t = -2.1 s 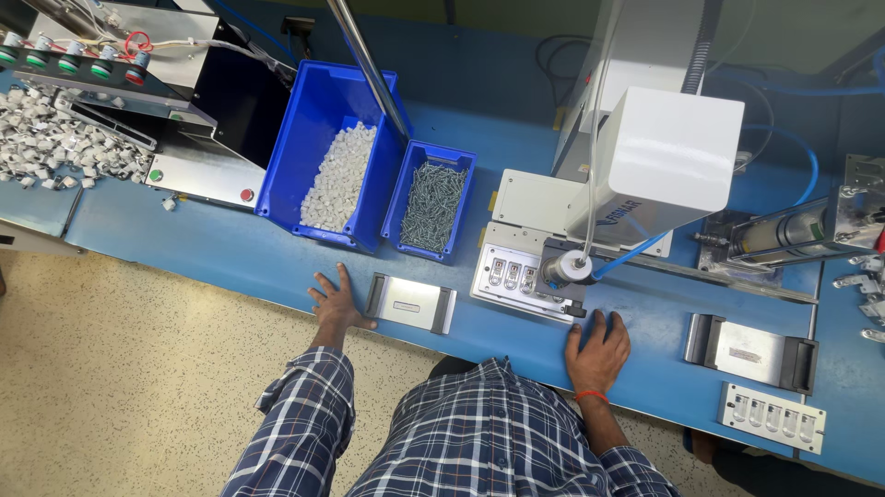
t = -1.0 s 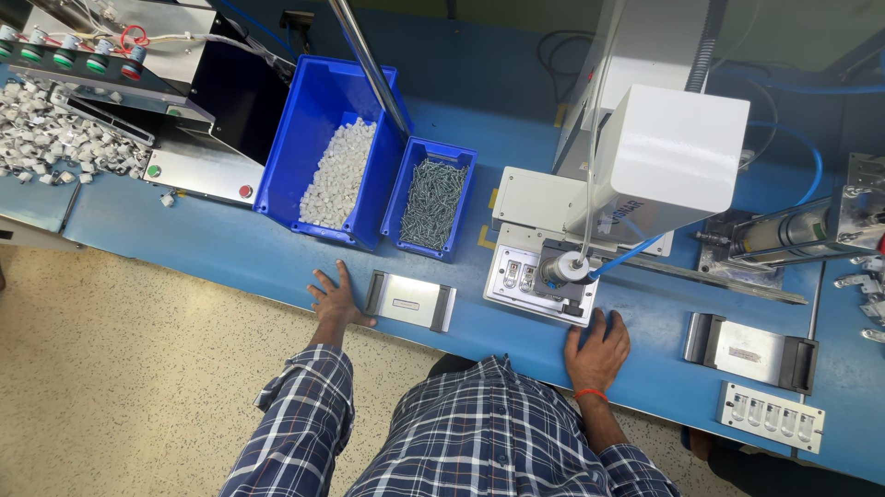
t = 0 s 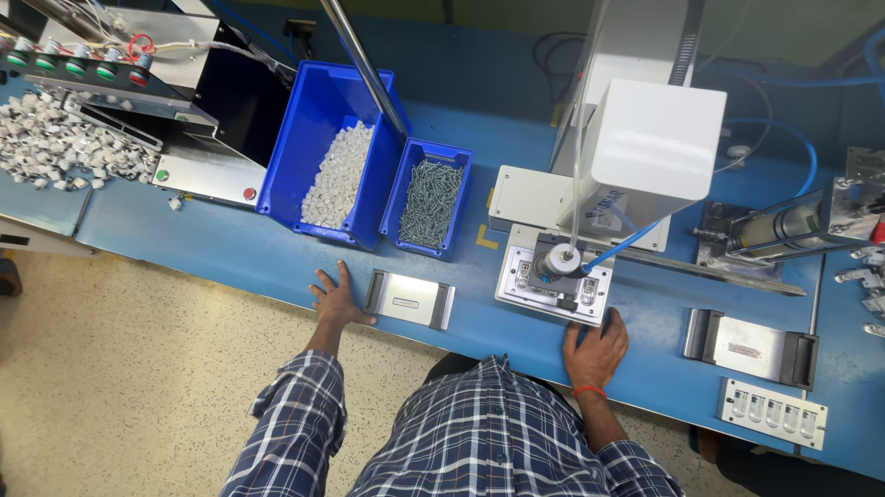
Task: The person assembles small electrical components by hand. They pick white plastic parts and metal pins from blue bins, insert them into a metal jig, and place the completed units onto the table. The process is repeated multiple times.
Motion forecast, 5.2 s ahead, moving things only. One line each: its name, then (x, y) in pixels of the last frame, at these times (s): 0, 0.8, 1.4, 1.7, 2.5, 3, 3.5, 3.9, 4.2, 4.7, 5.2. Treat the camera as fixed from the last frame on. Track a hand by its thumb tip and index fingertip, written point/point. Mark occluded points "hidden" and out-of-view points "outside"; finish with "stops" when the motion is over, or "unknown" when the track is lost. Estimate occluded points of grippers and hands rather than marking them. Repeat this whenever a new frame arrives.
small bunch of metal pins: hidden hidden (429, 224) (421, 216) (436, 226) (434, 245) (442, 314) (440, 320) (444, 323) (441, 313) (434, 315)
left hand: (375, 324)/(340, 259) (443, 239)/(440, 218) (429, 229)/(433, 224) (426, 218)/(429, 211) (435, 210)/(443, 213) (435, 239)/(448, 229) (441, 313)/(458, 314) (442, 322)/(454, 328) (442, 313)/(448, 331) (442, 307)/(453, 325) (434, 306)/(447, 325)
right hand: (575, 323)/(600, 312) (576, 328)/(600, 314) (545, 364)/(569, 348) (537, 369)/(561, 353) (530, 366)/(551, 348) (519, 357)/(528, 345) (452, 314)/(454, 299) (453, 322)/(452, 315) (458, 317)/(458, 315) (538, 289)/(541, 286) (538, 285)/(543, 282)

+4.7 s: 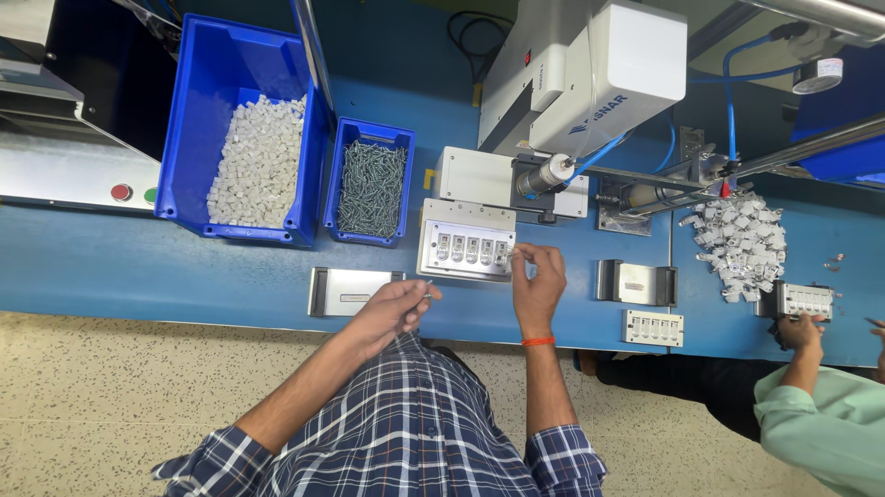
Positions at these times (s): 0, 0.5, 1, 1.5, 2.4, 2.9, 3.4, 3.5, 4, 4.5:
small bunch of metal pins: (423, 290) (413, 294) (417, 295) (449, 296) (411, 297) (408, 287) (413, 292) (423, 295) (412, 283) (397, 288)
left hand: (423, 284)/(437, 300) (413, 284)/(427, 302) (418, 286)/(431, 307) (450, 295)/(453, 321) (423, 296)/(441, 296) (419, 289)/(430, 285) (427, 293)/(433, 294) (431, 297)/(437, 297) (417, 282)/(424, 285) (402, 279)/(415, 274)
right hand: (514, 252)/(516, 248) (511, 248)/(514, 244) (506, 251)/(512, 240) (459, 299)/(456, 289) (492, 250)/(495, 242) (487, 256)/(511, 224) (454, 289)/(455, 270) (438, 302)/(436, 285) (455, 286)/(456, 277) (477, 246)/(480, 241)

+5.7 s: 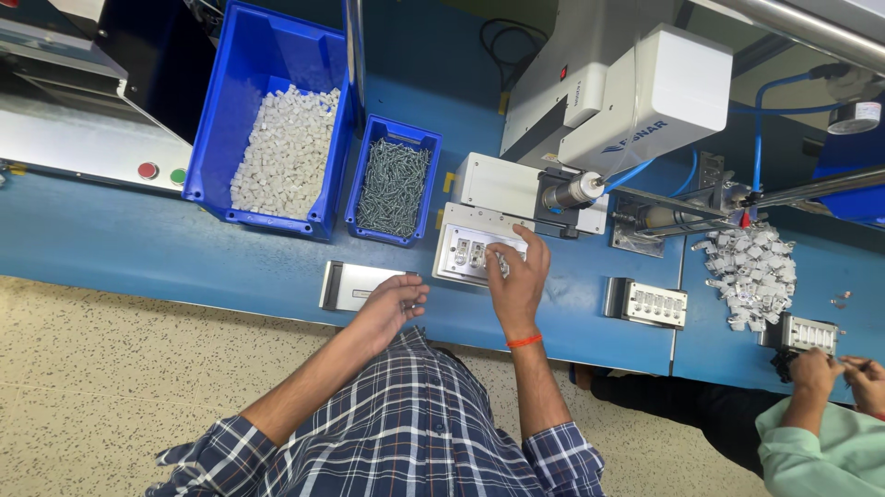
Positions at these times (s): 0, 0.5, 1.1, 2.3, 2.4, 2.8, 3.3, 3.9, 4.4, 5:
five-slot metal jig plate: (488, 257) (488, 257) (488, 257) (488, 257) (486, 251) (487, 253) (388, 282) (361, 287) stops
handful of small white plastic parts: hidden hidden hidden hidden hidden hidden hidden hidden (287, 179) (282, 218)
left hand: (416, 292)/(422, 280) (414, 307)/(416, 263) (432, 307)/(433, 255) (383, 227)/(397, 214) (381, 194)/(395, 181) (341, 254)/(339, 222) (255, 219)/(256, 203) (323, 206)/(310, 190) (278, 163)/(296, 163) (276, 195)/(291, 200)
right hand: (487, 255)/(491, 250) (471, 262)/(474, 248) (427, 302)/(429, 295) (464, 274)/(488, 225) (481, 281)/(488, 226) (491, 281)/(496, 229) (400, 310)/(402, 259) (364, 310)/(361, 266) (375, 309)/(380, 286) (390, 309)/(393, 290)

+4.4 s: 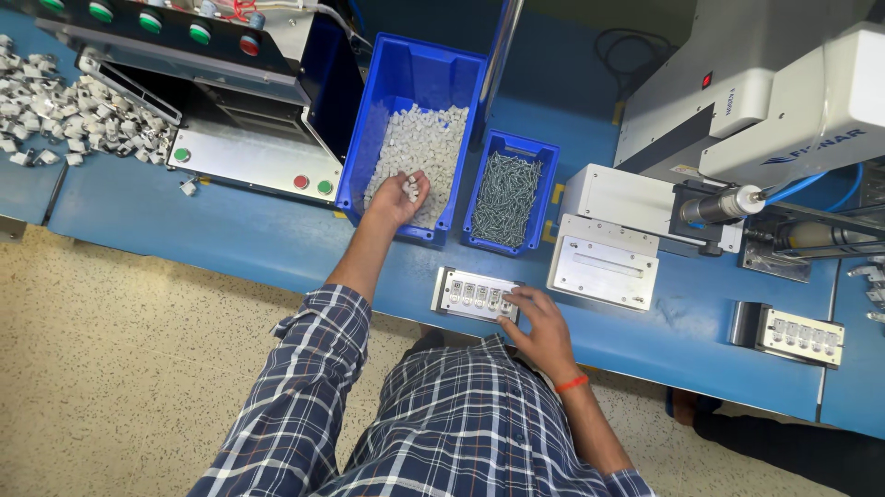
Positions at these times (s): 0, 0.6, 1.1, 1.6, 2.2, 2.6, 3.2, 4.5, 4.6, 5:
handful of small white plastic parts: (411, 188) (414, 225) (488, 321) (465, 313) (434, 302) (432, 306) (461, 319) hidden hidden hidden
left hand: (405, 172)/(420, 173) (412, 204)/(423, 209) (504, 299)/(507, 319) (472, 291)/(484, 307) (439, 289)/(456, 293) (442, 290)/(458, 295) (475, 296)/(480, 317) (438, 293)/(449, 290) stops
right hand: (501, 319)/(506, 297) (519, 322)/(522, 303) (508, 317)/(511, 302) (521, 306)/(519, 298) (509, 300)/(509, 296) (510, 299)/(514, 295) (480, 311)/(485, 294) (494, 296)/(496, 290) stops

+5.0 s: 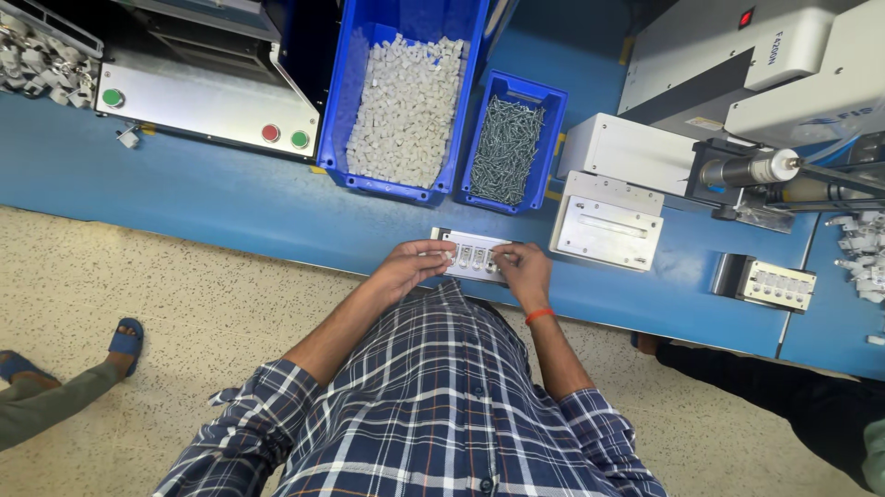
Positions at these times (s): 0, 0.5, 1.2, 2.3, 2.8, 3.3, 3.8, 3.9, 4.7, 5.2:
handful of small white plastic parts: hidden hidden hidden hidden (425, 261) (421, 258) (418, 254) (420, 254) (409, 254) (395, 248)
left hand: (442, 256)/(452, 249) (455, 254)/(465, 242) (431, 241)/(444, 245) (444, 252)/(452, 247) (432, 257)/(441, 250) (426, 256)/(440, 245) (420, 255)/(435, 240) (422, 256)/(437, 241) (421, 252)/(433, 244) (400, 234)/(409, 229)
right hand: (495, 258)/(497, 247) (460, 262)/(463, 243) (488, 258)/(487, 249) (449, 265)/(455, 247) (479, 256)/(477, 247) (473, 249)/(476, 244) (473, 248)/(477, 240) (472, 247)/(476, 239) (465, 249)/(467, 239) (462, 249)/(464, 244)

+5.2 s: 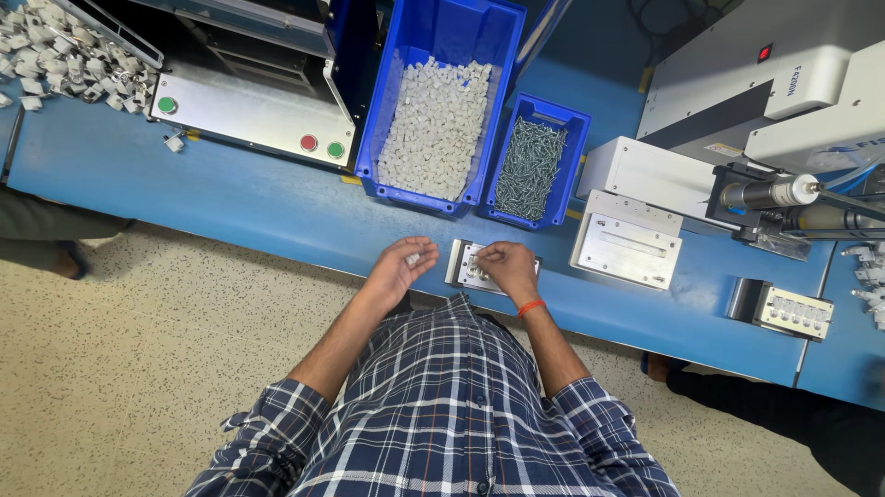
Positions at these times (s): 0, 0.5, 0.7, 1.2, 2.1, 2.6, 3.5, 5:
handful of small white plastic parts: (412, 258) (403, 229) (405, 211) hidden hidden hidden hidden hidden
bunch of assembled white components: hidden hidden hidden hidden (476, 261) (496, 268) (415, 246) hidden
bunch of assembled white components: hidden hidden hidden hidden (505, 270) (552, 281) (424, 238) hidden
left hand: (418, 244)/(427, 240) (402, 209)/(416, 205) (402, 194)/(417, 191) (435, 150)/(419, 123) (487, 267)/(486, 250) (502, 277)/(500, 259) (419, 219)/(441, 218) (416, 278)/(412, 242)
right hand: (478, 262)/(480, 257) (477, 263)/(478, 258) (475, 261)/(478, 255) (476, 264)/(484, 247) (498, 278)/(503, 265) (529, 277)/(536, 268) (407, 265)/(400, 245) (462, 291)/(466, 239)

